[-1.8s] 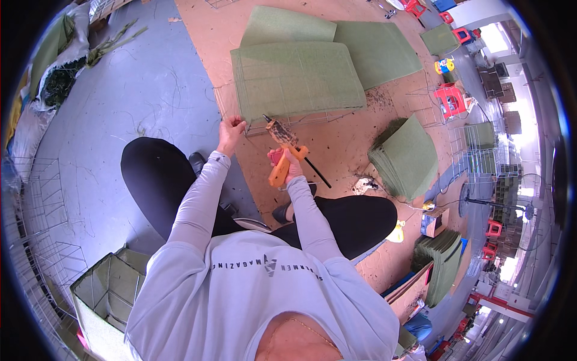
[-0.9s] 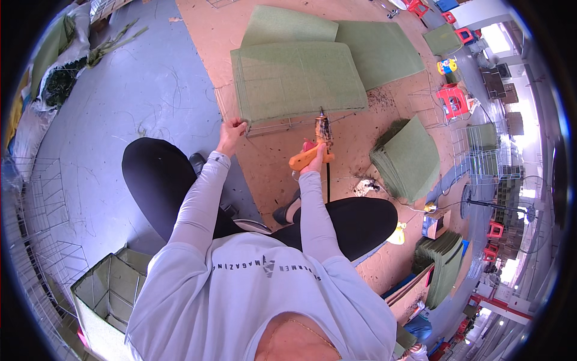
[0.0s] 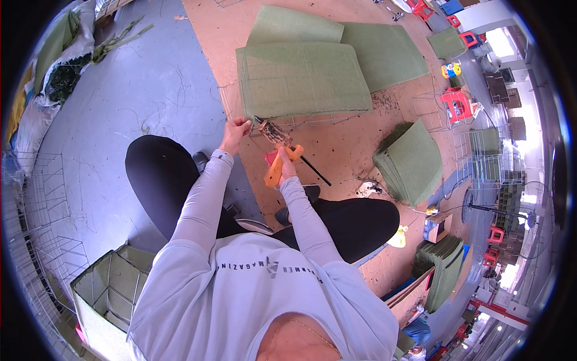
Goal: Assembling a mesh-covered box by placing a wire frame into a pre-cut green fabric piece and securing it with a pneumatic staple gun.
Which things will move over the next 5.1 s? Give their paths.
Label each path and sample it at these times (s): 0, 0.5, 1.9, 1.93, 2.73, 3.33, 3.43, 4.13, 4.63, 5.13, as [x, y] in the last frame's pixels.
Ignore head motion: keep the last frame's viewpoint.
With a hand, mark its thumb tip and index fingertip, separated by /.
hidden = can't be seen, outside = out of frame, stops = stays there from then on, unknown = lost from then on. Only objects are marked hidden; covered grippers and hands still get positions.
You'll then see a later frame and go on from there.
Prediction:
orange glue gun: [281, 149] [325, 148] [285, 147] [286, 147] [299, 147] [330, 143] [325, 145] [285, 146] [353, 146] [433, 146]
right hand: [283, 148]/[281, 148] [328, 145]/[320, 143] [289, 147]/[284, 147] [290, 147]/[286, 147] [302, 145]/[295, 146] [334, 141]/[326, 139] [329, 141]/[321, 140] [287, 144]/[286, 144] [359, 141]/[351, 139] [432, 146]/[423, 142]

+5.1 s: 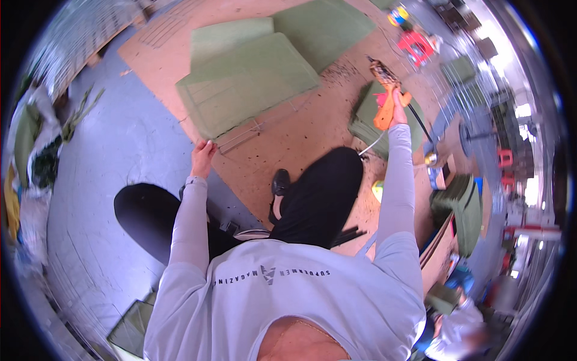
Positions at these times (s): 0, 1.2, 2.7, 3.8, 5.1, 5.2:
orange glue gun: [389, 92] [336, 174] [336, 174] hidden hidden hidden
wire box frame: [248, 95] [255, 99] [237, 128] [237, 117] [227, 118] [229, 117]
green mesh fabric sheet: [247, 81] [254, 86] [236, 118] [233, 127] stops
left hand: [210, 141]/[211, 141] [229, 156]/[230, 158] [213, 149]/[212, 149] [167, 132]/[170, 136] [263, 84]/[260, 82] [257, 81]/[253, 80]
right hand: [396, 92]/[386, 93] [341, 149]/[337, 156] [303, 151]/[293, 153] [311, 113]/[316, 112] [268, 93]/[277, 76] [267, 92]/[276, 76]

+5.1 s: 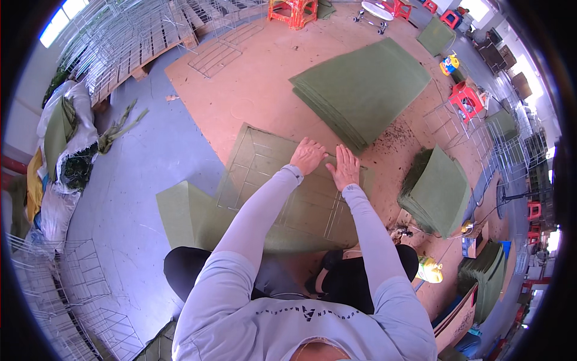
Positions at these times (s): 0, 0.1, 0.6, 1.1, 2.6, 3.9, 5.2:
wire box frame: [284, 185] [286, 184] [291, 185] [286, 184] [293, 188] [289, 190] [294, 194]
left hand: [326, 155]/[322, 151] [321, 151]/[315, 147] [267, 126]/[256, 133] [227, 111]/[235, 118] [235, 159]/[235, 161] [221, 184]/[220, 186] [211, 181]/[213, 180]
right hand: [330, 165]/[341, 147] [329, 164]/[340, 147] [328, 163]/[341, 149] [328, 164]/[340, 150] [369, 190]/[382, 188] [352, 222]/[349, 228] [357, 209]/[354, 212]

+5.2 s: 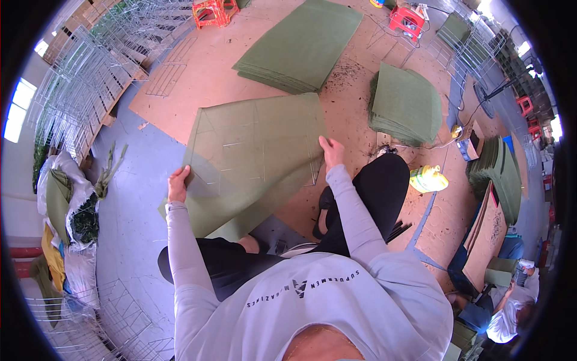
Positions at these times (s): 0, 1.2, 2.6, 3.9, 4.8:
wire box frame: [257, 149] [249, 146] [251, 127] [249, 115] [246, 113]
green mesh fabric sheet: [254, 155] [245, 143] [252, 140] [250, 130] [249, 128]
left hand: [188, 168]/[190, 168] [188, 157]/[188, 156] [183, 116]/[183, 117] [198, 147]/[197, 147] [199, 147]/[197, 146]
right hand: [319, 139]/[319, 144] [315, 114]/[314, 112] [314, 129]/[318, 126] [308, 132]/[314, 125] [311, 123]/[315, 128]

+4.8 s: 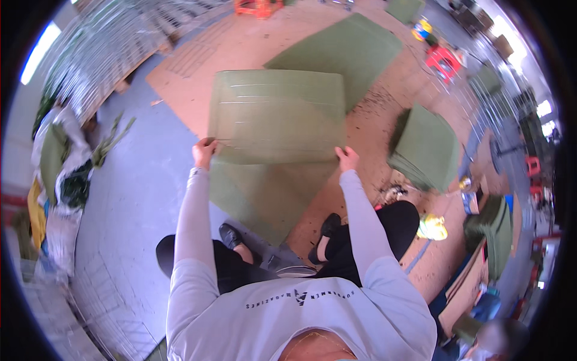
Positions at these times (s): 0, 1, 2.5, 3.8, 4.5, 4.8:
wire box frame: [278, 119] [284, 118] [285, 140] [288, 146] [283, 142] [281, 146]
green mesh fabric sheet: [277, 135] [284, 131] [284, 149] [289, 153] [284, 148] [281, 153]
left hand: [219, 140]/[217, 138] [217, 126]/[218, 126] [220, 142]/[217, 143] [233, 187]/[229, 188] [227, 171]/[222, 173] [217, 144]/[214, 145]
right hand: [340, 148]/[343, 154] [345, 131]/[349, 135] [344, 143]/[352, 148] [337, 185]/[342, 181] [342, 169]/[348, 168] [345, 140]/[350, 141]

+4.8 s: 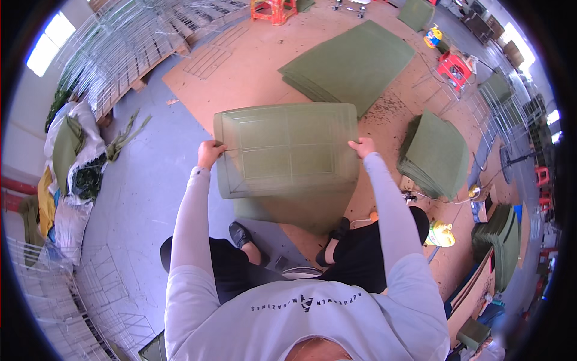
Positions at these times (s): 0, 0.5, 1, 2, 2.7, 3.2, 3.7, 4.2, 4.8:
green mesh fabric sheet: [288, 155] [292, 153] [288, 147] [289, 147] [290, 147] [288, 147] [288, 149] [287, 145] [287, 140]
left hand: [227, 145]/[224, 147] [230, 163]/[225, 159] [225, 167]/[223, 168] [230, 168]/[226, 170] [233, 169]/[230, 166] [229, 162]/[227, 162] [227, 155]/[223, 156] [228, 153]/[225, 155] [227, 145]/[224, 146]
right hand: [350, 143]/[356, 145] [349, 160]/[357, 158] [345, 159]/[351, 154] [348, 159]/[351, 162] [350, 160]/[354, 162] [350, 155]/[352, 152] [353, 129]/[359, 131] [350, 158]/[354, 159] [330, 212]/[331, 212]

